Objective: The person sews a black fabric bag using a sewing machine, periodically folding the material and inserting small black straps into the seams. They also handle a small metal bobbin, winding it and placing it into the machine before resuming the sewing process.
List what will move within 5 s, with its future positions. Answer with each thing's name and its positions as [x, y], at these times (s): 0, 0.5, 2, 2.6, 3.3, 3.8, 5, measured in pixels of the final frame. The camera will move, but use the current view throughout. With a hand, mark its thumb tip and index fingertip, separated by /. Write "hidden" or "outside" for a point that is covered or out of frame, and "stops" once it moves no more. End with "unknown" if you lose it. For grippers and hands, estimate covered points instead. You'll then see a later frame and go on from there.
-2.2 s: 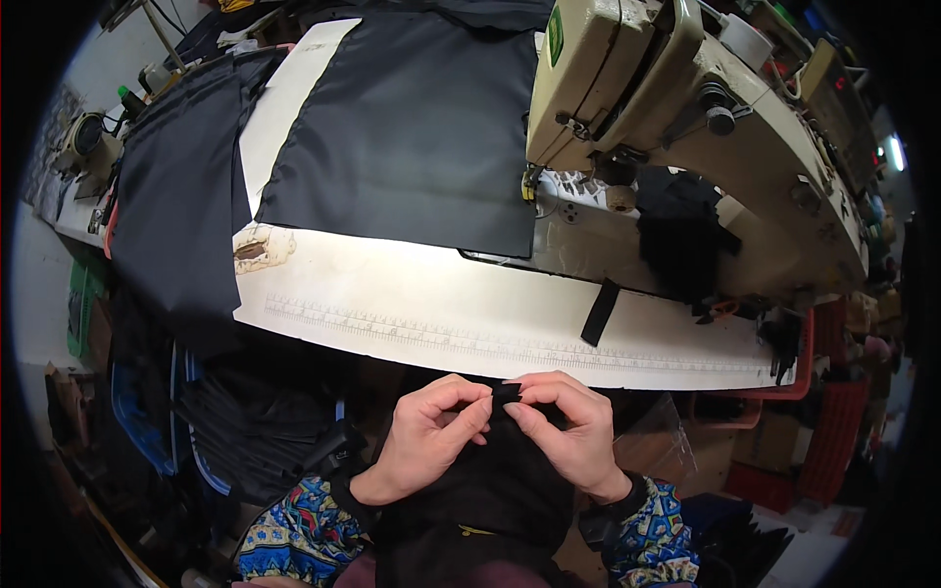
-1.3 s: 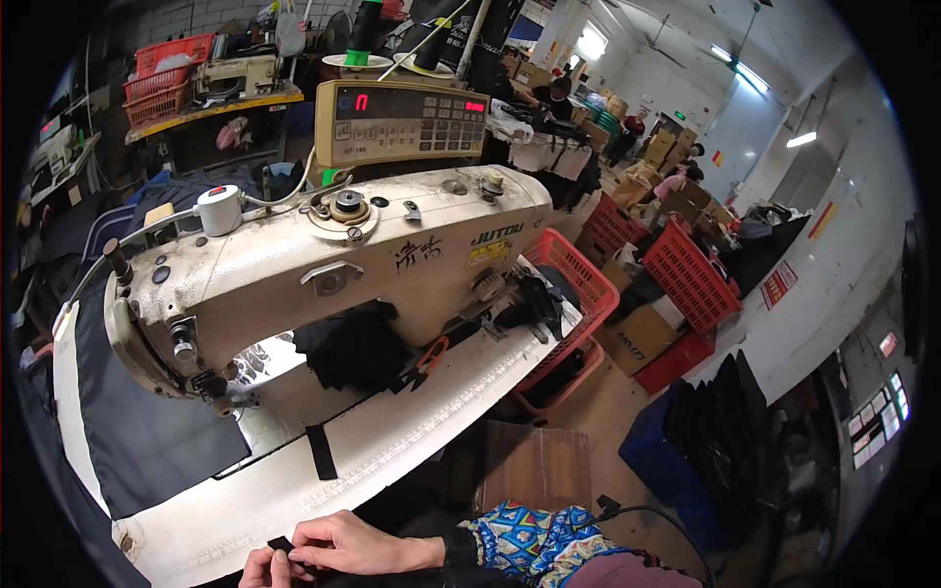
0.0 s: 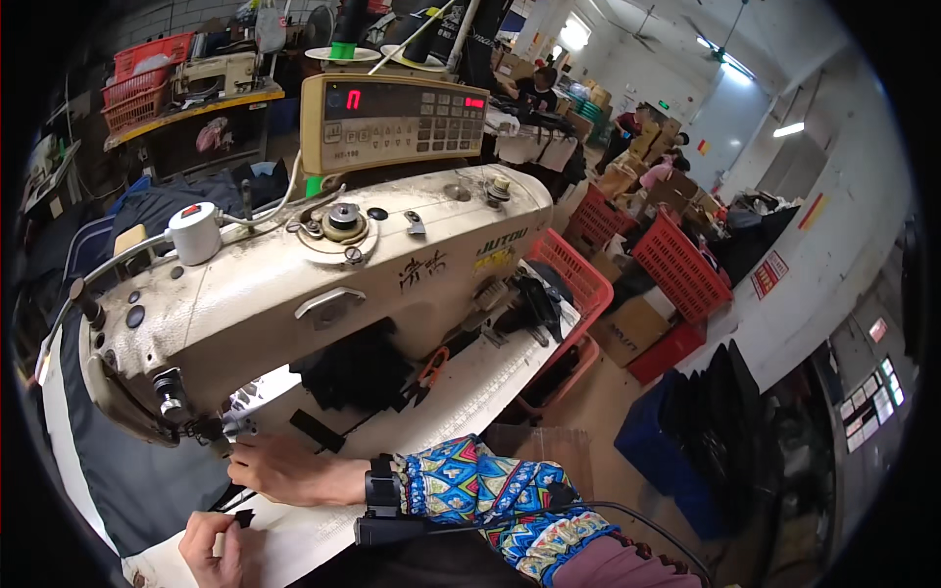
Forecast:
small folded black strap: [243, 517] [236, 490] [226, 479] [223, 472] [245, 470] [243, 464] hidden
black fabric bag panel: [140, 478] [139, 474] [130, 474] [130, 468] [125, 425] [127, 425] [132, 414]
left hand: [235, 535]/[232, 522] [232, 514]/[231, 496] [206, 490]/[204, 482] [200, 484]/[196, 474] [242, 492]/[236, 474] [236, 476]/[231, 456] [226, 468]/[226, 450]
right hand: [250, 477]/[250, 475] [227, 467]/[233, 461] [236, 468]/[227, 455] [250, 505]/[243, 482] [274, 497]/[259, 479] [282, 473]/[254, 457] [471, 339]/[460, 315]

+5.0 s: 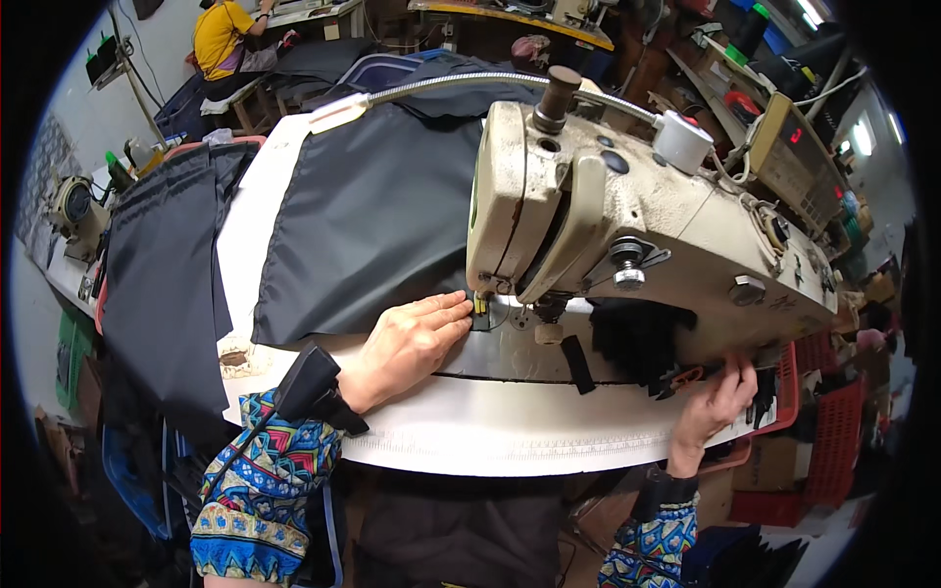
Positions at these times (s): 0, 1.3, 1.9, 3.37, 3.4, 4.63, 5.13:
black fabric bag panel: [375, 228] [359, 210] [328, 236] [380, 272] stops
left hand: [450, 334]/[466, 320] [409, 282]/[439, 272] [370, 310]/[382, 300] [393, 427]/[395, 420] [393, 427]/[395, 420] [406, 399]/[408, 394] [400, 404]/[403, 399]
right hand: [721, 375]/[730, 350] [626, 409]/[631, 392] [624, 412]/[625, 396] [633, 430]/[624, 416] [633, 430]/[624, 416] [621, 433]/[614, 420] [620, 433]/[614, 419]

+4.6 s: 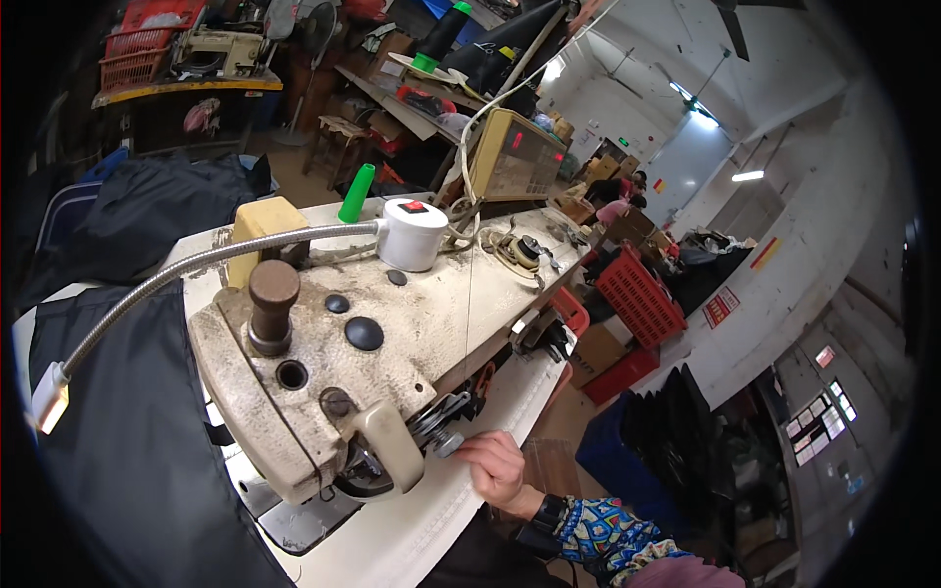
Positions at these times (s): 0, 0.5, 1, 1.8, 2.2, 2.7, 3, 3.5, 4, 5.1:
metal bobbin case: hidden hidden outside [452, 566] [441, 532] hidden hidden hidden hidden hidden
empty metal bobbin: hidden hidden hidden [467, 548] [476, 521] [598, 381] [543, 229] [536, 250] [547, 251] [547, 251]
left hand: [284, 551]/[280, 545] [285, 559]/[281, 552] outside [443, 572]/[438, 557] [456, 525]/[443, 517] [538, 394]/[520, 382] [481, 247]/[483, 220] [452, 280]/[479, 245] [443, 468]/[444, 449] [411, 508]/[404, 498]
right hand: [474, 456]/[460, 454] [472, 456]/[459, 453] [467, 565]/[458, 566] [465, 553]/[447, 536] [475, 524]/[468, 504] [490, 256]/[489, 238] [534, 213]/[515, 207] [543, 308]/[525, 306] [575, 332]/[576, 315] [523, 243]/[519, 240]

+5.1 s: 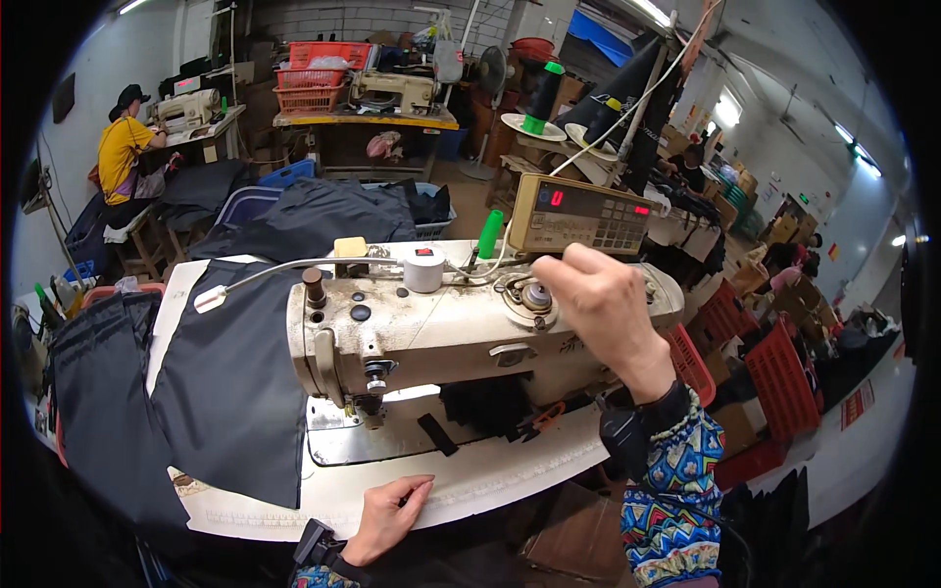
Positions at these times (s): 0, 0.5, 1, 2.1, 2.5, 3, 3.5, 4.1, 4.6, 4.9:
left hand: [427, 486]/[429, 478] [429, 489]/[431, 480] [430, 489]/[431, 481] [428, 489]/[428, 481] [426, 488]/[428, 480] [436, 463]/[453, 462] [534, 366]/[559, 356] [521, 371]/[530, 357] [503, 372]/[513, 370] [502, 366]/[513, 365]
right hand: [556, 289]/[551, 285] [573, 297]/[568, 291] [570, 318]/[569, 314] [582, 306]/[578, 304] [578, 301]/[577, 300] [563, 295]/[570, 295] [555, 388]/[543, 330] [574, 283]/[560, 248] [530, 437]/[530, 421] [548, 434]/[546, 410]

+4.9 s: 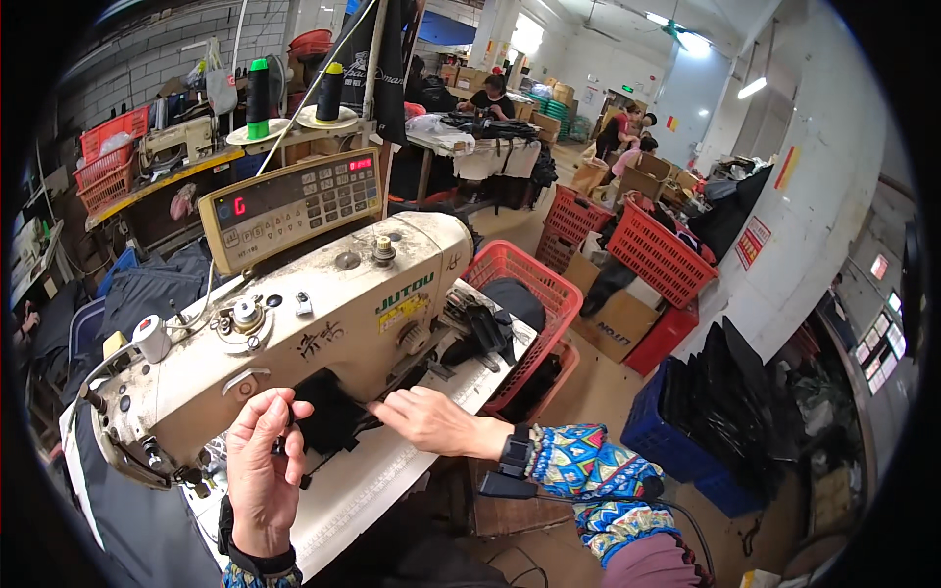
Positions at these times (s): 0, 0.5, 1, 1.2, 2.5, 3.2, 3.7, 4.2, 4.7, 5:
metal bobbin case: [279, 444] hidden hidden hidden [288, 558] [307, 549] [307, 548] [302, 548] [297, 545] [295, 544]
orange thread snips: [373, 407] [364, 345] hidden hidden [385, 429] stops
left hand: [271, 397]/[285, 390] [277, 396]/[291, 383] [267, 396]/[282, 383] [255, 452]/[267, 449] [276, 529]/[290, 518] [297, 542]/[291, 517] [303, 549]/[302, 534] [292, 548]/[296, 527] [292, 549]/[303, 536] [293, 549]/[306, 542]
right hand: [397, 427]/[380, 406] [366, 365]/[362, 326] [296, 346]/[288, 314] [316, 439]/[313, 417] [312, 536]/[305, 541] [312, 532]/[297, 535] [309, 538]/[297, 536] stops

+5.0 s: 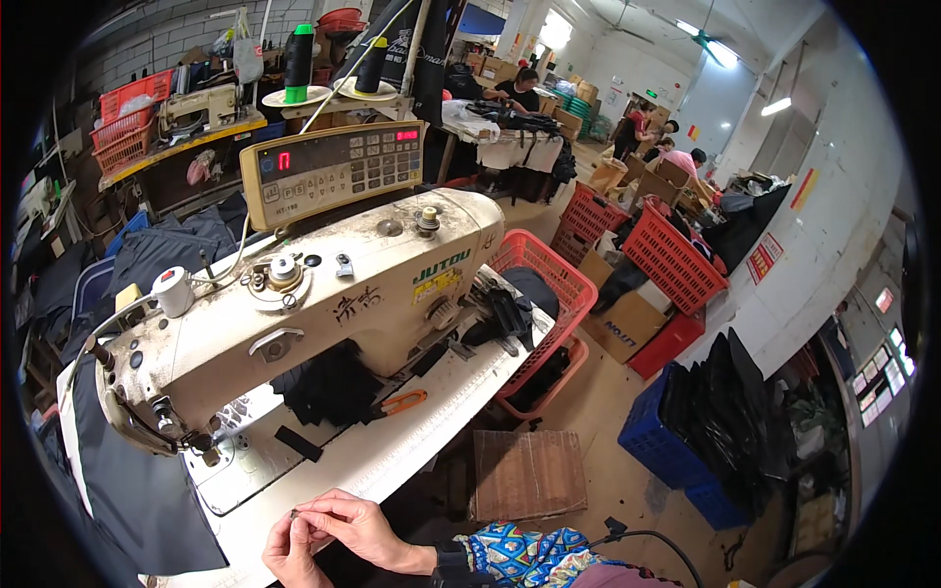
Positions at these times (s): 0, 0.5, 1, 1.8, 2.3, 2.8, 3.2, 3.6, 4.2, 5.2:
left hand: [295, 521]/[309, 515] [289, 525]/[302, 519] [291, 529]/[306, 528] [306, 584]/[313, 586] [274, 553]/[286, 558] [277, 551]/[289, 557] [279, 551]/[291, 558] [280, 552]/[292, 559] [282, 554]/[295, 561] [321, 574]/[337, 582]
right hand: [309, 517]/[297, 505] [311, 512]/[311, 509] [311, 505]/[318, 505] [386, 531]/[395, 530] [329, 513]/[335, 505] [328, 502]/[332, 495] [330, 503]/[334, 496] [330, 504]/[334, 497] [329, 502]/[333, 496] [317, 496]/[322, 489]

